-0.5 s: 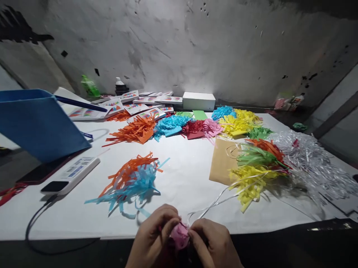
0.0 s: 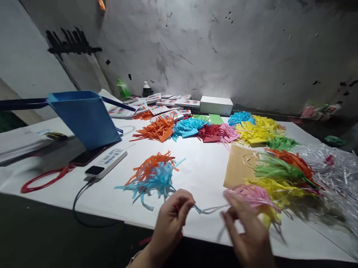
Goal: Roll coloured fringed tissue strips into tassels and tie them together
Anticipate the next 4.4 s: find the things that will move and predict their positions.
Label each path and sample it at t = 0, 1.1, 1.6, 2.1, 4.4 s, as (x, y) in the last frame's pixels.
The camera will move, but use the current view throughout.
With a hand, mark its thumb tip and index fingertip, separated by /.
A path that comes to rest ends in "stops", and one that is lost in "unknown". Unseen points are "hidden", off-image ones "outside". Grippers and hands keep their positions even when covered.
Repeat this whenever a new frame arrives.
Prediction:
pink tissue tassel: (253, 197) (249, 206) stops
red tissue tassel: hidden (191, 236) (191, 236) (190, 238) (199, 234)
white ribbon with needle: (208, 210) hidden hidden hidden (201, 212)
left hand: (193, 199)/(192, 208) (199, 215)/(202, 213) (196, 215)/(200, 212) (198, 220)/(198, 223) (178, 198)/(179, 207)

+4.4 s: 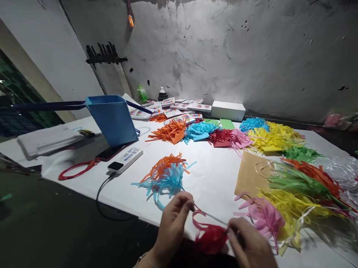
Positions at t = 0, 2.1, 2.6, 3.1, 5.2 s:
red tissue tassel: (211, 239) (273, 228) stops
light blue tissue tassel: (169, 181) (195, 233) (195, 233) (198, 233) (247, 199)
white ribbon with needle: (213, 217) hidden hidden (239, 230) hidden
left hand: (191, 200)/(191, 209) (206, 215)/(200, 216) (206, 217)/(203, 222) (205, 222)/(207, 227) (190, 155)/(189, 156)

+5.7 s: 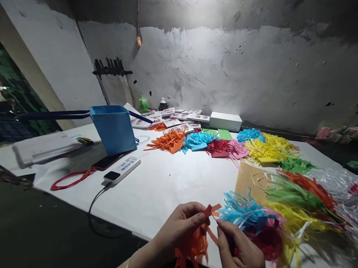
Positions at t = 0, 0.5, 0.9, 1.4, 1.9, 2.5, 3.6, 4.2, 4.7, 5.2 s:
red tissue tassel: (267, 241) (267, 241) (267, 241) (267, 241) (267, 241) (267, 241) (267, 241) (267, 241) (253, 237) (244, 244)
light blue tissue tassel: (244, 213) (244, 213) (244, 213) (244, 213) (244, 213) (244, 213) (244, 213) (244, 213) (241, 196) (252, 194)
orange tissue tassel: (195, 242) (197, 254) (197, 260) (198, 260) (203, 259) (199, 248) (195, 200) (200, 218) (237, 214) (233, 220)
bunch of strung yellow, green and orange tassels: (299, 203) (299, 203) (299, 203) (299, 203) (299, 203) (299, 203) (299, 203) (299, 203) (289, 192) (282, 188)
white ribbon with needle: hidden (224, 223) (221, 233) (230, 232) (240, 232) (241, 229) (203, 180) (203, 180) (188, 172) (200, 185)
left hand: (207, 215)/(208, 218) (213, 235)/(212, 223) (214, 233)/(211, 226) (216, 234)/(211, 229) (219, 241)/(217, 241) (205, 216)/(205, 222) (185, 158)/(181, 160) (188, 155)/(184, 158) (144, 146)/(140, 148) (192, 150)/(192, 154)

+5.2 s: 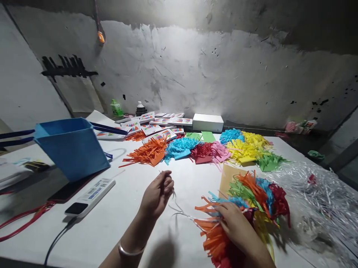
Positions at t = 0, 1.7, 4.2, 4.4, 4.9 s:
red tissue tassel: (225, 261) (244, 228) (236, 235) (232, 236) (232, 236)
light blue tissue tassel: (232, 203) (235, 193) hidden hidden hidden
orange tissue tassel: (215, 235) (241, 207) (230, 210) (217, 218) (217, 218)
bunch of strung yellow, green and orange tassels: (256, 195) (271, 199) (269, 203) (264, 206) (264, 206)
white ribbon with needle: (179, 209) (162, 202) (155, 194) (164, 207) (168, 203)
left hand: (169, 170)/(170, 174) (54, 165)/(64, 165) (92, 172)/(100, 173) (132, 173)/(138, 174) (157, 182)/(164, 183)
right hand: (223, 216)/(210, 212) (255, 192)/(252, 192) (243, 188)/(242, 185) (198, 199)/(195, 192) (160, 212)/(160, 219)

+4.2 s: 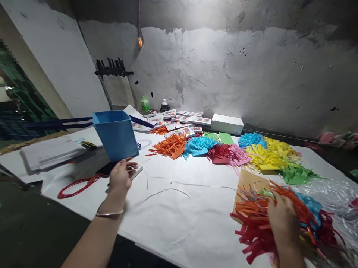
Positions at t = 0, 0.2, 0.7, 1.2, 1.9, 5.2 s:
white ribbon with needle: (176, 184) (186, 196) (191, 193) (186, 187) (190, 191) (165, 203)
left hand: (130, 155)/(135, 157) (162, 160)/(166, 163) (184, 172)/(188, 174) (153, 161)/(156, 163) (184, 174)/(189, 175) (206, 207)/(202, 206)
right hand: (265, 195)/(263, 191) (218, 195)/(214, 189) (183, 200)/(182, 206) (258, 189)/(255, 193) (185, 207)/(184, 213) (214, 243)/(213, 232)

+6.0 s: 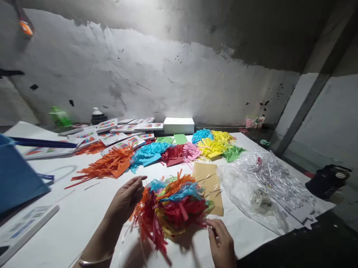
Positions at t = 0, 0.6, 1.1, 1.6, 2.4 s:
red tissue tassel: (152, 227) (130, 247) (125, 252) (133, 251) (122, 248)
light blue tissue tassel: (158, 185) (117, 205) (118, 208) (118, 210) (102, 208)
orange tissue tassel: (144, 208) (116, 235) (111, 245) (111, 247) (104, 235)
bunch of strung yellow, green and orange tassels: (182, 203) (159, 202) (157, 206) (160, 206) (155, 205)
white ribbon with needle: (137, 238) outside outside outside outside
left hand: (143, 181)/(146, 179) (105, 201)/(111, 198) (101, 208)/(109, 205) (102, 208)/(108, 206) (93, 196)/(92, 196)
right hand: (211, 230)/(203, 226) (186, 206)/(183, 203) (166, 227)/(161, 224) (187, 205)/(186, 208) (216, 195)/(213, 201)

